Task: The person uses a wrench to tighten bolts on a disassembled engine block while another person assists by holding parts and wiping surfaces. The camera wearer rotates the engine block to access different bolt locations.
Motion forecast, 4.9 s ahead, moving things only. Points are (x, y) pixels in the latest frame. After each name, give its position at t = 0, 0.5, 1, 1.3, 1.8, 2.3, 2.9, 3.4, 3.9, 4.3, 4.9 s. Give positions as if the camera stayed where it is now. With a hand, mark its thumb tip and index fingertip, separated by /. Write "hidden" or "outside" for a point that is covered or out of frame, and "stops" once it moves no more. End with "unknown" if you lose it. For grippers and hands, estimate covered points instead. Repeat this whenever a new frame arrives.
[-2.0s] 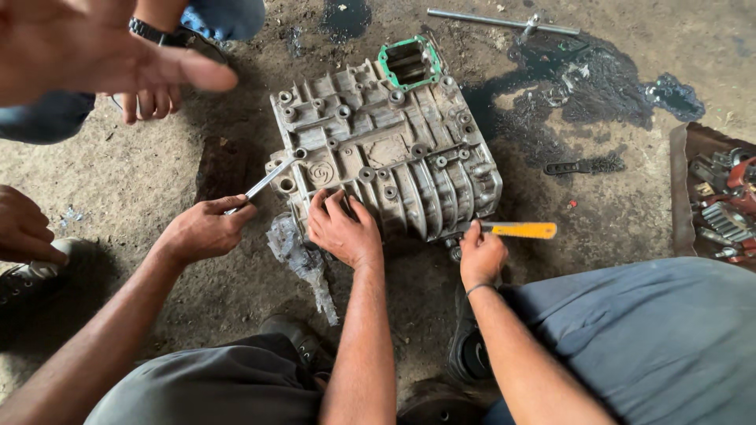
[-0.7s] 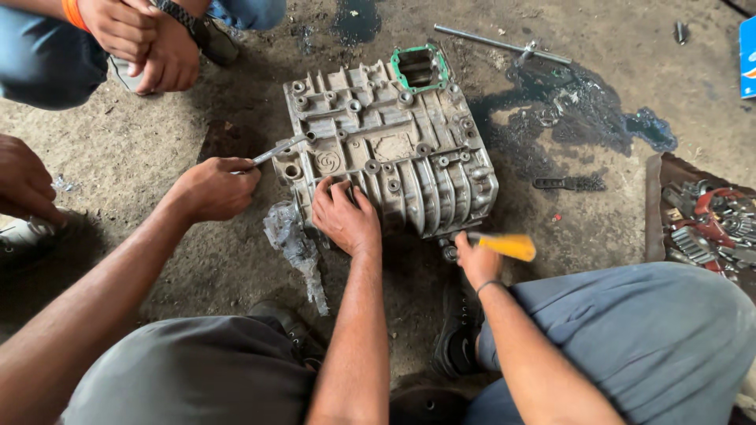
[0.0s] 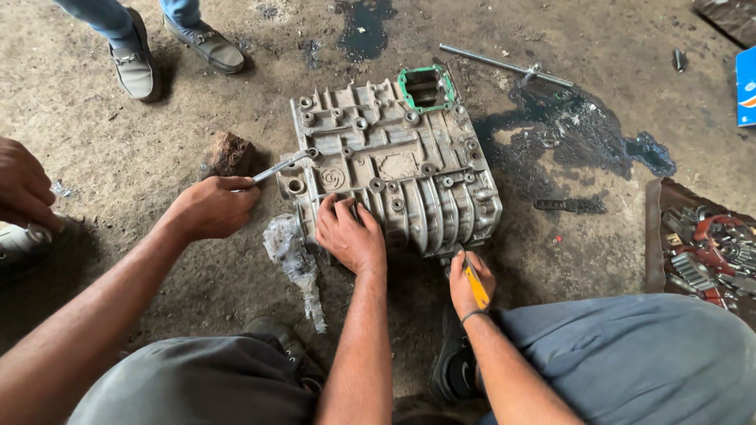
yellow and silver hacksaw blade: (472, 280) (489, 275) (489, 273) (506, 261) (489, 231) (478, 241) (494, 234) (472, 264) (504, 235) (471, 256) (450, 282)
right hand: (461, 252)/(463, 263) (473, 246)/(471, 253) (472, 249)/(464, 256) (474, 235)/(466, 247) (453, 239)/(454, 255) (449, 245)/(459, 249) (454, 244)/(449, 259) (438, 251)/(429, 266) (453, 231)/(446, 246) (439, 252)/(439, 273) (437, 258)/(439, 260)

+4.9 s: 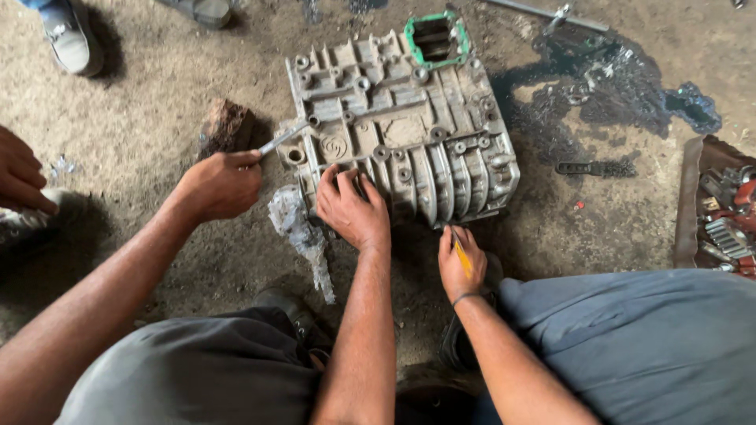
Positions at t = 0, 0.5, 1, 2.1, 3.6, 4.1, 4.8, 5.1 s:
yellow and silver hacksaw blade: (461, 253) (492, 226) (497, 216) (487, 216) (525, 225) (501, 211) (489, 176) (473, 172)
left hand: (362, 178)/(352, 175) (363, 176)/(353, 172) (362, 177)/(351, 172) (360, 177)/(351, 174) (359, 179)/(351, 177) (360, 181)/(350, 178) (314, 175)/(310, 177) (301, 184)/(296, 190)
right hand: (447, 229)/(449, 231) (449, 219)/(454, 239) (449, 217)/(447, 237) (447, 217)/(452, 239) (477, 220)/(477, 233) (458, 216)/(455, 234) (433, 192)/(432, 189) (427, 176)/(421, 173)

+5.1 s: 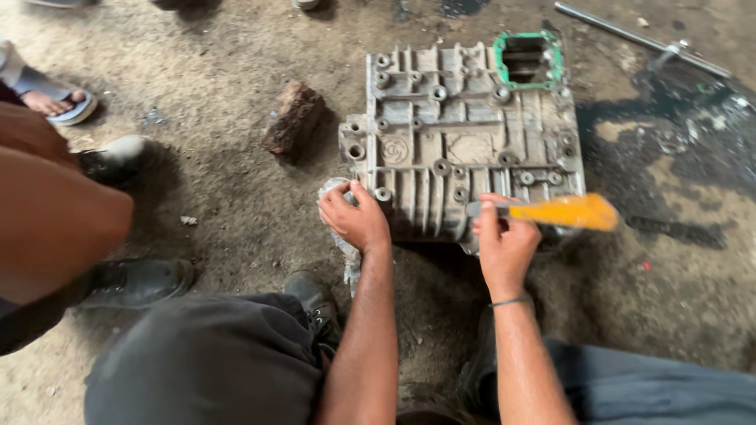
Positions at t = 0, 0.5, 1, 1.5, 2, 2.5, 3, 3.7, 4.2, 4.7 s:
yellow and silver hacksaw blade: (541, 213) (517, 181) (483, 144) (483, 170) (421, 269) (433, 252) hidden hidden hidden hidden
left hand: (355, 184)/(349, 188) (362, 176)/(360, 180) (358, 181)/(360, 185) (366, 178)/(367, 184) (365, 178)/(369, 183) (377, 196)/(374, 197) (392, 184)/(380, 192) (335, 132)/(331, 147) outside outside
right hand: (488, 205)/(483, 200) (470, 170)/(467, 164) (454, 158)/(451, 155) (429, 172)/(427, 171) (428, 228)/(402, 205) (433, 227)/(408, 208) (425, 204)/(419, 190) (412, 171)/(399, 183) (404, 160)/(394, 177) (403, 176)/(394, 187)

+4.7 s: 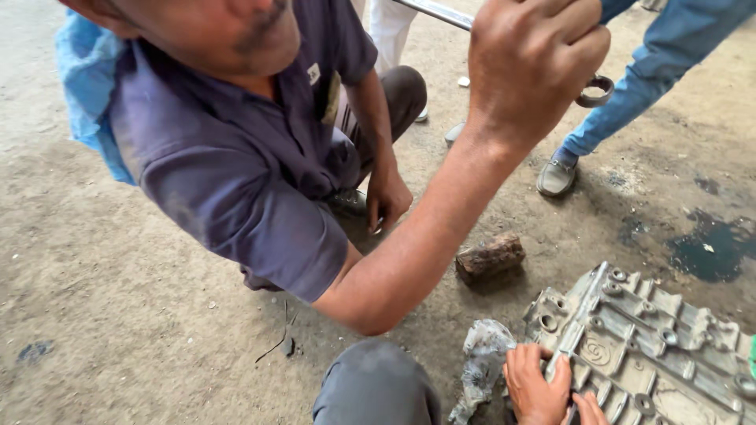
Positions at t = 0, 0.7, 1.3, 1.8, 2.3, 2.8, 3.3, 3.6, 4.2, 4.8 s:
yellow and silver hacksaw blade: hidden hidden (643, 373) (631, 372) (650, 384) (669, 424) (663, 403) (666, 383) (624, 343) (666, 359)
left hand: (598, 18)/(577, 48) (545, 346)/(534, 344) (534, 335)/(541, 346) (533, 338)/(540, 351) (529, 340)/(537, 352) (528, 340)/(536, 354) (527, 337)/(536, 350) (524, 330)/(531, 338) (524, 327)/(532, 340) (518, 322)/(529, 336)
right hand: (562, 369)/(546, 371) (588, 411)/(584, 391) (598, 365)/(592, 354) (596, 365)/(589, 361) (600, 369)/(593, 376) (609, 387)/(604, 380) (605, 371)/(600, 369) (601, 360)/(593, 377) (598, 338)/(593, 353) (596, 339)/(589, 341)

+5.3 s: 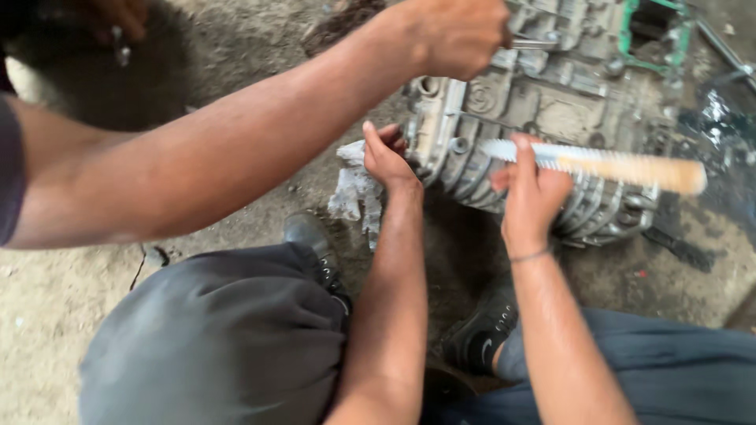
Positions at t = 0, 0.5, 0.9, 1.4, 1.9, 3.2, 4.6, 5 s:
yellow and silver hacksaw blade: (593, 164) (487, 168) (458, 193) (465, 196) (473, 241) hidden (572, 228) (643, 346)
left hand: (366, 131)/(393, 132) (376, 174)/(395, 177) (380, 175)/(393, 184) (378, 178)/(394, 189) (382, 178)/(389, 193) (377, 185)/(391, 195) (384, 184)/(402, 194) (354, 177)/(376, 180)
right hand: (522, 144)/(514, 141) (437, 183)/(430, 186) (430, 186)/(431, 181) (436, 189)/(438, 186) (444, 203)/(438, 214) (432, 214)/(435, 213) (524, 194)/(517, 191) (672, 302)/(634, 288)

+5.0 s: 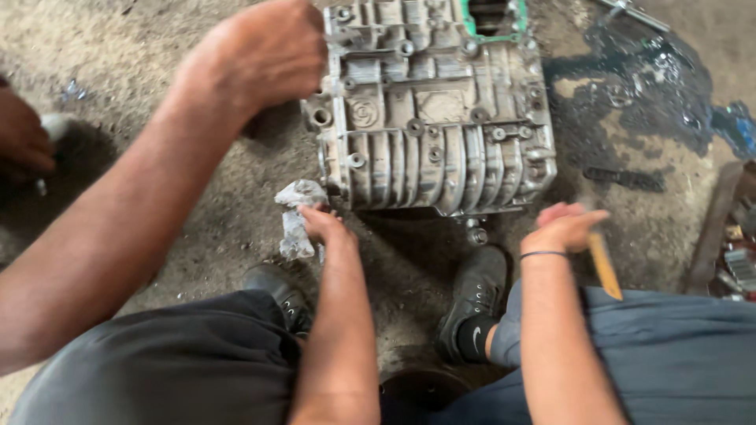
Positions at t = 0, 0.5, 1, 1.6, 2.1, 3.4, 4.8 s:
gray ribbed metal engine block: (435, 106) (435, 106) (435, 106) (435, 106) (433, 120) (431, 136) (431, 73)
yellow and silver hacksaw blade: (600, 260) (525, 273) (522, 269) (521, 265) (521, 276) (583, 242) (599, 88)
left hand: (299, 206)/(323, 202) (307, 178)/(314, 176) (312, 176)/(319, 181) (318, 186)/(319, 176) (313, 189)/(313, 173) (298, 180)/(310, 176) (292, 112)/(290, 116)
right hand: (608, 212)/(574, 212) (515, 235)/(490, 228) (512, 232)/(490, 222) (515, 230)/(494, 222) (508, 236)/(486, 230) (572, 198)/(541, 191) (571, 32)/(526, 44)

